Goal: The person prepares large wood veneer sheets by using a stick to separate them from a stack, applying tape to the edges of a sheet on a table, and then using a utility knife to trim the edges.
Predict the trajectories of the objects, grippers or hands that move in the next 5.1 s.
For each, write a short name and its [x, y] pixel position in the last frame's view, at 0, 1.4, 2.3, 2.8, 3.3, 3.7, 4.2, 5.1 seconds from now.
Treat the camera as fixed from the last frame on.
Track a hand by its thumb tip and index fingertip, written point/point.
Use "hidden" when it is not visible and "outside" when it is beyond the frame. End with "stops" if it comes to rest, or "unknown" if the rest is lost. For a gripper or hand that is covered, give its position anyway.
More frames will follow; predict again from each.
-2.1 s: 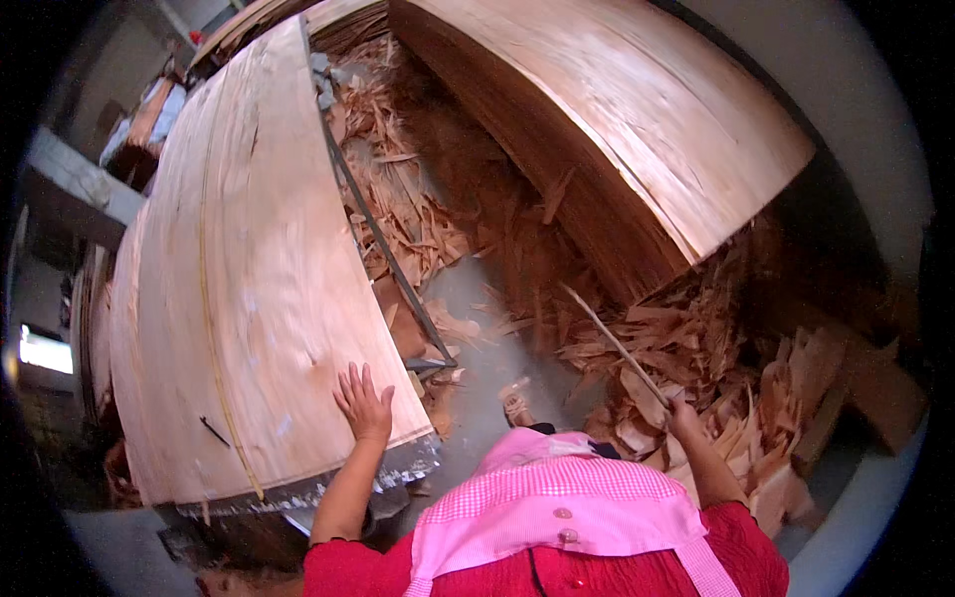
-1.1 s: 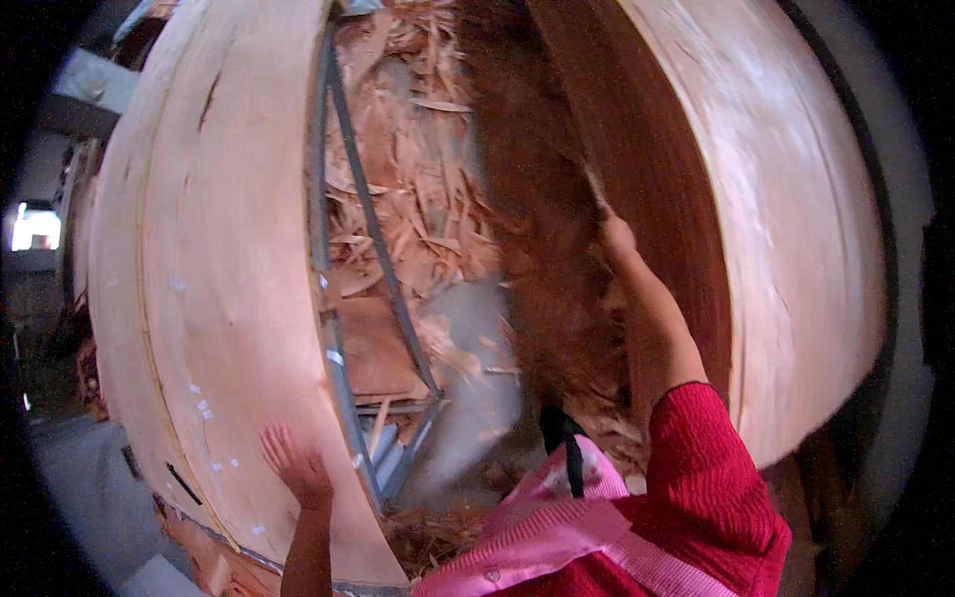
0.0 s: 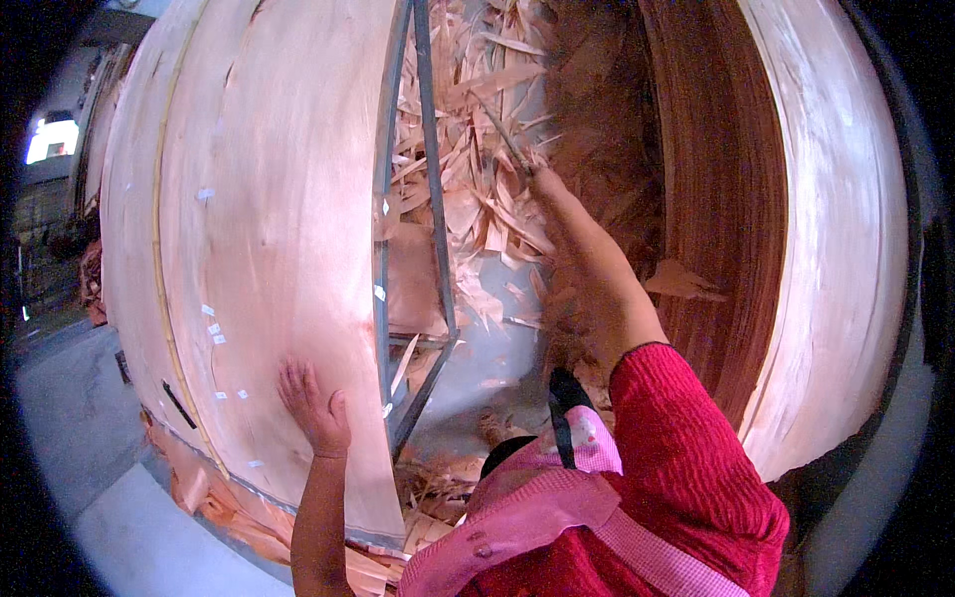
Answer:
thin wooden stick: [504, 137] [600, 437] [547, 70] [627, 170] [569, 428] [562, 476] [566, 451] [686, 534]
heap of veneer scraps: [500, 172] [567, 394] [563, 251] [572, 229] [562, 359] [579, 387] [583, 381] [689, 507]
left hand: [339, 389]/[308, 362] [367, 414]/[335, 389] [333, 365]/[290, 336] [330, 364]/[294, 337] [398, 415]/[372, 389] [369, 469]/[346, 450] [353, 464]/[331, 444] [348, 457]/[328, 438]
right hand: [522, 170]/[518, 173] [612, 524]/[620, 505] [570, 101]/[574, 108] [633, 206]/[628, 213] [567, 479]/[577, 461] [553, 509]/[560, 501] [556, 456]/[554, 462] [681, 533]/[674, 535]

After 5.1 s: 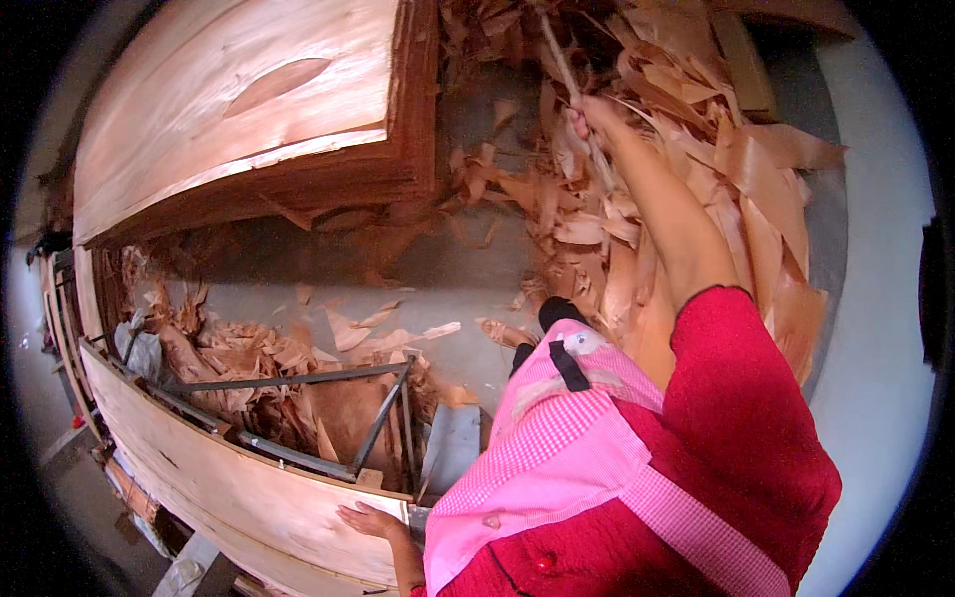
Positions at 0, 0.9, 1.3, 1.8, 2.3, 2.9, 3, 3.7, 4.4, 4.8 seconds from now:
thin wooden stick: [570, 90] [587, 128] [533, 294] [526, 265] [623, 277] [557, 45] [550, 20] [552, 90] [544, 98] [529, 44]
heap of veneer scraps: [530, 97] [537, 152] [516, 142] [523, 149] [544, 126] outside outside [530, 2] outside outside
right hand: [572, 99]/[574, 110] [590, 127]/[590, 137] [547, 294]/[547, 301] [537, 273]/[527, 263] [616, 262]/[621, 274] [556, 38]/[558, 50] [552, 16]/[551, 28] [563, 88]/[575, 95] [535, 107]/[535, 111] [505, 65]/[506, 68]

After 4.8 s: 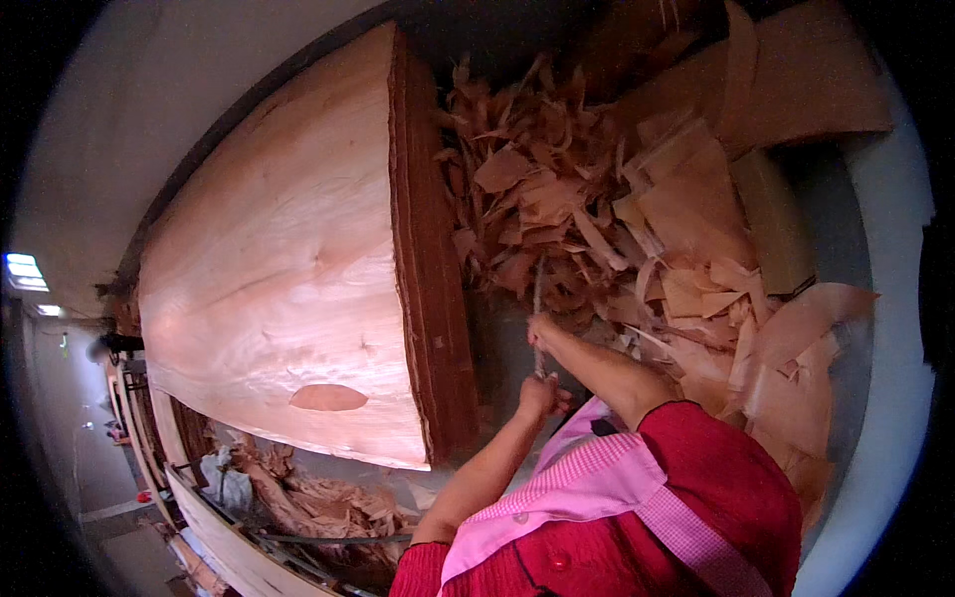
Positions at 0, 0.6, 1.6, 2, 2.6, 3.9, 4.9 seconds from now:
thin wooden stick: [537, 313] [512, 141] [635, 146] [554, 147] [475, 123] [538, 248] [516, 53]
heap of veneer scraps: [534, 187] [514, 112] [503, 127] [517, 137] [516, 142] [492, 154] [463, 100]
left hand: [555, 376]/[555, 379] [530, 220]/[517, 219] [510, 347]/[511, 345] [500, 373]/[499, 372] [484, 344]/[487, 350] [482, 420]/[480, 418] [491, 324]/[493, 324]
right hand: [521, 319]/[523, 325] [512, 155]/[510, 157] [647, 148]/[645, 154] [553, 155]/[554, 162] [474, 135]/[471, 130] [540, 242]/[542, 245] [534, 53]/[532, 61]

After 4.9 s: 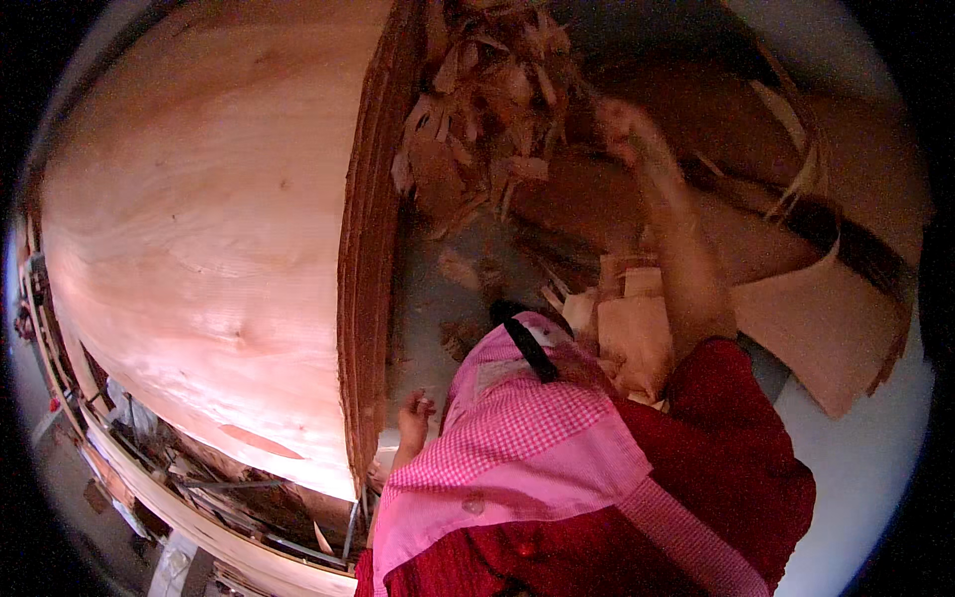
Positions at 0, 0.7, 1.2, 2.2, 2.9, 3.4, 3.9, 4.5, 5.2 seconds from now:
thin wooden stick: [592, 97] [548, 39] outside hidden hidden hidden hidden hidden hidden
heap of veneer scraps: [480, 112] [504, 117] [507, 113] [446, 161] hidden hidden hidden hidden hidden
left hand: [424, 398]/[424, 391] [406, 397]/[403, 388] [413, 389]/[412, 380] [450, 438]/[444, 429] [455, 512]/[452, 505] [456, 553]/[457, 547] [453, 579]/[454, 574] [435, 575]/[436, 570] outside
right hand: [616, 118]/[604, 120] [566, 4]/[552, 9] outside [494, 96]/[495, 93] [352, 514]/[349, 518] [356, 568]/[355, 562] outside outside outside

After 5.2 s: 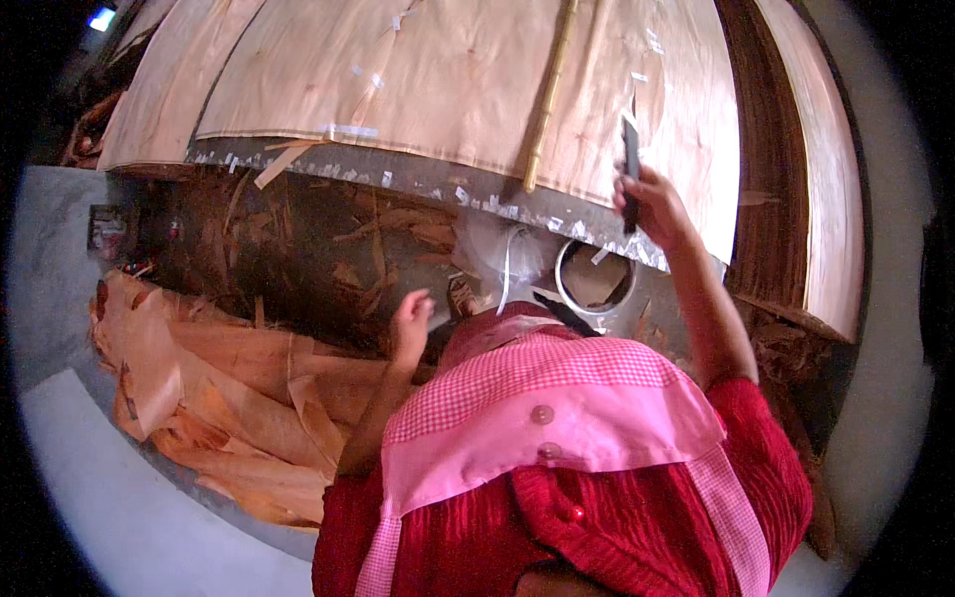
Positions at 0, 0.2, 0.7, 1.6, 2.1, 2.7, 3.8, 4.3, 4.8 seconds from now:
black utility knife: [630, 175] [642, 265] [620, 278] [618, 280] [573, 259] [518, 331] [740, 314] [826, 306] [823, 186]
strip of white tape: [506, 279] [506, 279] [575, 260] [598, 280] [535, 276] [506, 367] [747, 326] [825, 304] [830, 184]
long orange veneer piece: hidden hidden hidden hidden hidden [378, 496] [580, 439] [770, 94] [637, 6]
left hand: [427, 301]/[426, 294] [502, 258]/[487, 251] [576, 297]/[571, 294] [588, 277]/[587, 278] [507, 283]/[503, 286] [491, 358]/[488, 355] [618, 499]/[628, 479] [797, 39]/[802, 23] outside
right hand: [626, 179]/[615, 167] [629, 266]/[633, 259] [598, 283]/[595, 286] [606, 288]/[605, 282] [570, 279]/[569, 275] [525, 342]/[524, 340] [726, 316]/[718, 319] [820, 293]/[817, 294] [814, 178]/[812, 180]

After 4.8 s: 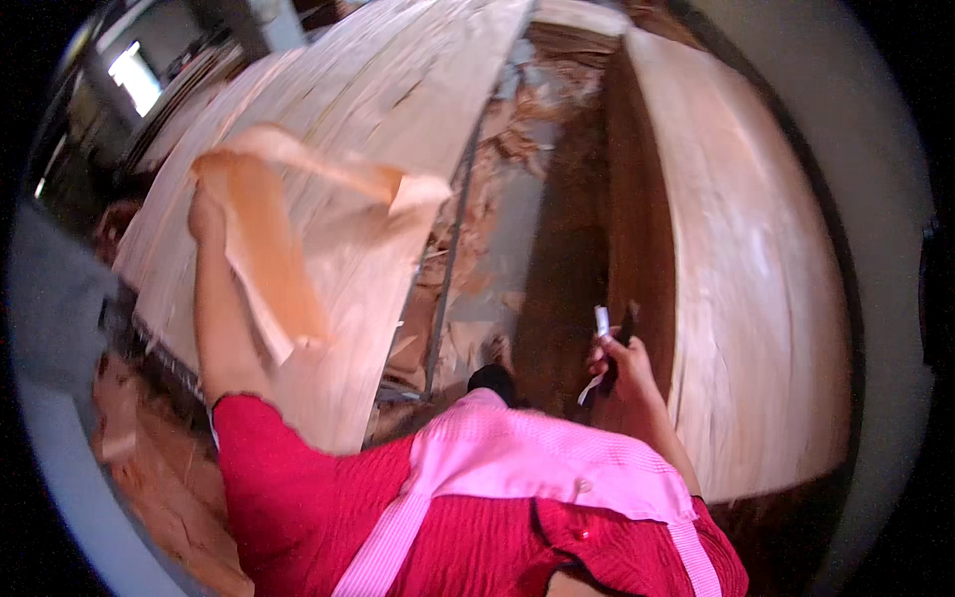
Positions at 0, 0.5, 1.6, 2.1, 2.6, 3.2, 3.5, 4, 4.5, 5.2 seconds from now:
black utility knife: [618, 349] [617, 141] [459, 62] [410, 78] [417, 27] [439, 79] [427, 106] [406, 128] [440, 70] [425, 91]
strip of white tape: [601, 351] [613, 171] [485, 54] [488, 64] [488, 64] [488, 64] [488, 64] [488, 64] [488, 64] hidden
long orange veneer piece: [276, 224] [309, 156] [384, 117] [388, 133] [363, 96] [394, 133] [391, 145] [383, 160] [392, 139] [392, 141]
left hand: [215, 191]/[209, 184] [378, 165]/[372, 145] [439, 83]/[434, 75] [375, 145]/[359, 137] [355, 143]/[346, 129] [417, 132]/[405, 129] [402, 138]/[393, 138] [401, 145]/[387, 144] [410, 126]/[388, 132] [410, 127]/[392, 123]
right hand: [605, 337]/[604, 341] [604, 133]/[603, 136] [446, 64]/[446, 69] [416, 80]/[408, 77] [409, 32]/[404, 28] [440, 84]/[434, 83] [416, 109]/[418, 114] [412, 127]/[402, 127] [437, 80]/[428, 87] [423, 97]/[413, 101]

